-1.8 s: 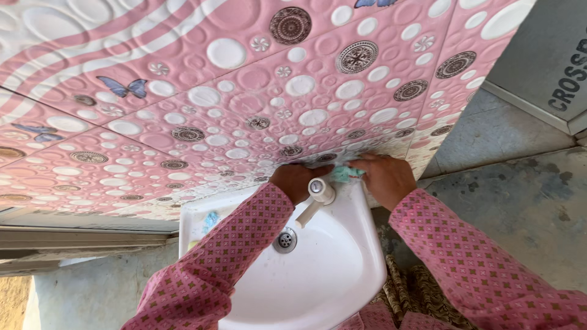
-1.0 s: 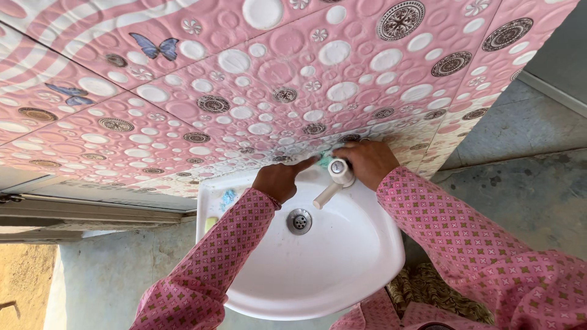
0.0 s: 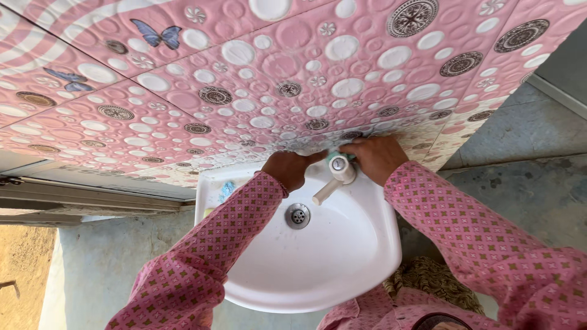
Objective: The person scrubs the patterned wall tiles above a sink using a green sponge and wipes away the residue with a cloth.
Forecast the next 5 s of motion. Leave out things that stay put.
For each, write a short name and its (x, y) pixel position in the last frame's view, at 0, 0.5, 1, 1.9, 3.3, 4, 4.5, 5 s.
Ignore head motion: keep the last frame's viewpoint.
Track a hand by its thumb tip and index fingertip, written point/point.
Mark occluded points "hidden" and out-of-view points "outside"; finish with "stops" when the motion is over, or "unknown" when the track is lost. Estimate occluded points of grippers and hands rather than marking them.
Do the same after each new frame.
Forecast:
green scrubbing sponge: (341, 156) (318, 162) (345, 150) (355, 165) (367, 181) (383, 214) (382, 223) (380, 239)
left hand: (300, 166)/(327, 150) (283, 176)/(315, 159) (307, 167)/(330, 150) (363, 190)/(362, 167) (359, 191)/(356, 178) (371, 219)/(371, 207) (372, 225)/(373, 215) (373, 244)/(376, 235)
right hand: (357, 157)/(344, 149) (340, 162)/(329, 156) (360, 156)/(346, 148) (372, 192)/(364, 169) (373, 181)/(367, 174) (389, 216)/(381, 210) (393, 226)/(381, 217) (397, 245)/(387, 238)

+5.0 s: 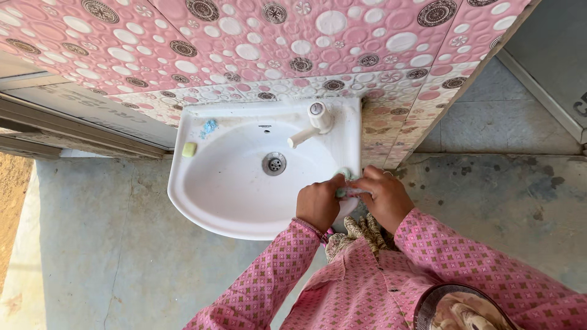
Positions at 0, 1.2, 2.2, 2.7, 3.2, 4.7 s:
green scrubbing sponge: (346, 185) (349, 158) (361, 116) (365, 115) (360, 118) (349, 155)
left hand: (339, 189)/(343, 182) (345, 185)/(344, 153) (357, 132)/(360, 110) (360, 126)/(361, 107) (352, 132)/(354, 122) (340, 151)/(337, 148)
right hand: (360, 192)/(352, 185) (343, 167)/(351, 151) (357, 122)/(358, 118) (351, 126)/(352, 120) (346, 120)/(351, 121) (351, 164)/(355, 147)

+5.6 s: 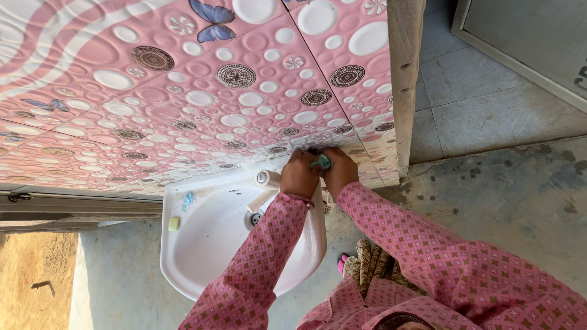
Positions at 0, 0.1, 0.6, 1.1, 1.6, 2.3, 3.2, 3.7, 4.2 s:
green scrubbing sponge: (322, 162) (320, 162) (323, 161) (328, 176) (321, 158) (327, 171) (325, 169) (327, 177) (329, 186)
left hand: (316, 165)/(316, 159) (315, 166)/(315, 156) (324, 199)/(328, 182) (321, 199)/(327, 178) (316, 193)/(316, 160) (326, 198)/(324, 171) (318, 183)/(315, 168) (341, 209)/(331, 198) (320, 195)/(320, 195)
right hand: (319, 168)/(320, 154) (317, 170)/(321, 161) (329, 168)/(324, 155) (328, 183)/(331, 181) (327, 162)/(323, 150) (326, 173)/(331, 175) (324, 176)/(325, 166) (336, 198)/(335, 195) (330, 190)/(329, 182)

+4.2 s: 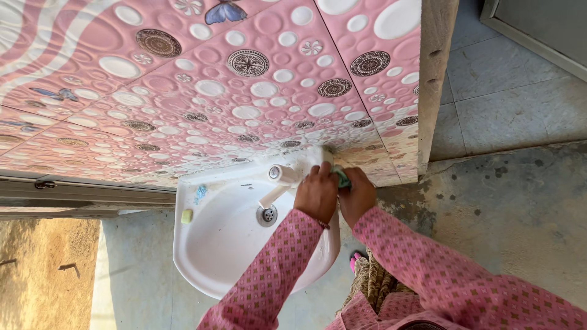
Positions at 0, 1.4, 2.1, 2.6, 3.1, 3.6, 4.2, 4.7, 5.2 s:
green scrubbing sponge: (341, 178) (343, 225) (343, 178) (322, 179) (340, 211) (342, 214) (337, 244) (318, 261) (296, 269)
left hand: (332, 186)/(331, 186) (328, 232)/(336, 221) (327, 186)/(326, 180) (316, 186)/(315, 179) (325, 208)/(328, 203) (328, 215)/(332, 208) (318, 240)/(326, 232) (308, 249)/(316, 244) (289, 254)/(292, 254)
right hand: (342, 182)/(341, 174) (354, 232)/(352, 214) (342, 181)/(343, 173) (336, 187)/(322, 174) (347, 214)/(341, 197) (352, 215)/(344, 203) (347, 250)/(343, 237) (328, 267)/(322, 255) (299, 279)/(293, 268)

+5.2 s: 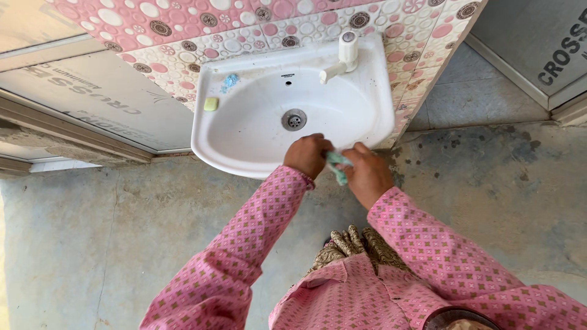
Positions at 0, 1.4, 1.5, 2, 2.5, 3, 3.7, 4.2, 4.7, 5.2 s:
green scrubbing sponge: (338, 165) (330, 153) (357, 137) (372, 144) (349, 145) (317, 154) (255, 158) (276, 155) (271, 151) (244, 132)
left hand: (328, 154)/(330, 155) (322, 149)/(316, 155) (350, 143)/(343, 147) (354, 141)/(351, 142) (355, 162)/(345, 132) (307, 159)/(308, 156) (258, 168)/(250, 163) (276, 170)/(266, 161) (264, 153)/(267, 148) (244, 144)/(247, 138)
right hand: (346, 168)/(341, 157) (366, 159)/(357, 127) (364, 165)/(356, 127) (362, 160)/(361, 134) (350, 162)/(346, 135) (330, 168)/(327, 143) (326, 171)/(320, 158) (311, 174)/(305, 160) (293, 176)/(303, 162) (291, 178)/(286, 155)

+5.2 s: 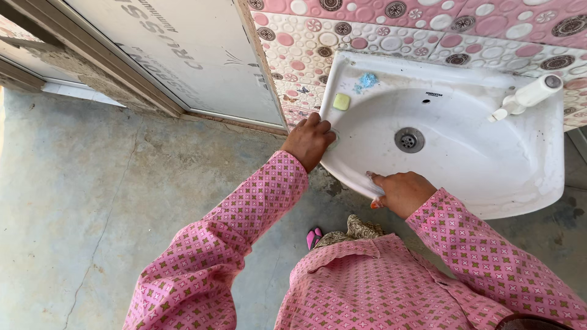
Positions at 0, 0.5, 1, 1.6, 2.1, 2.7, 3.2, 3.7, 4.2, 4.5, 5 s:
green scrubbing sponge: (333, 138) (334, 145) (335, 153) (332, 134) (344, 121) (338, 136) (346, 121) (357, 143) (366, 163) (355, 140) (347, 87)
pale yellow-green soap bar: (341, 102) (341, 102) (341, 102) (346, 109) (389, 158) hidden hidden hidden (411, 137) stops
left hand: (328, 151)/(334, 145) (329, 150)/(335, 143) (323, 155)/(335, 145) (321, 139)/(327, 134) (332, 127)/(337, 124) (327, 135)/(331, 134) (335, 114)/(342, 114) (351, 120)/(351, 122) (365, 173)/(369, 166) (354, 143)/(356, 130) (341, 92)/(345, 85)
right hand: (376, 204)/(371, 176) (366, 210)/(364, 178) (352, 132)/(344, 110) (345, 123)/(339, 111) (383, 158)/(380, 152) (369, 148)/(362, 140) (393, 109)/(360, 124) (403, 122)/(374, 136) (425, 123)/(410, 128) (422, 121)/(408, 124) (405, 122)/(393, 121)

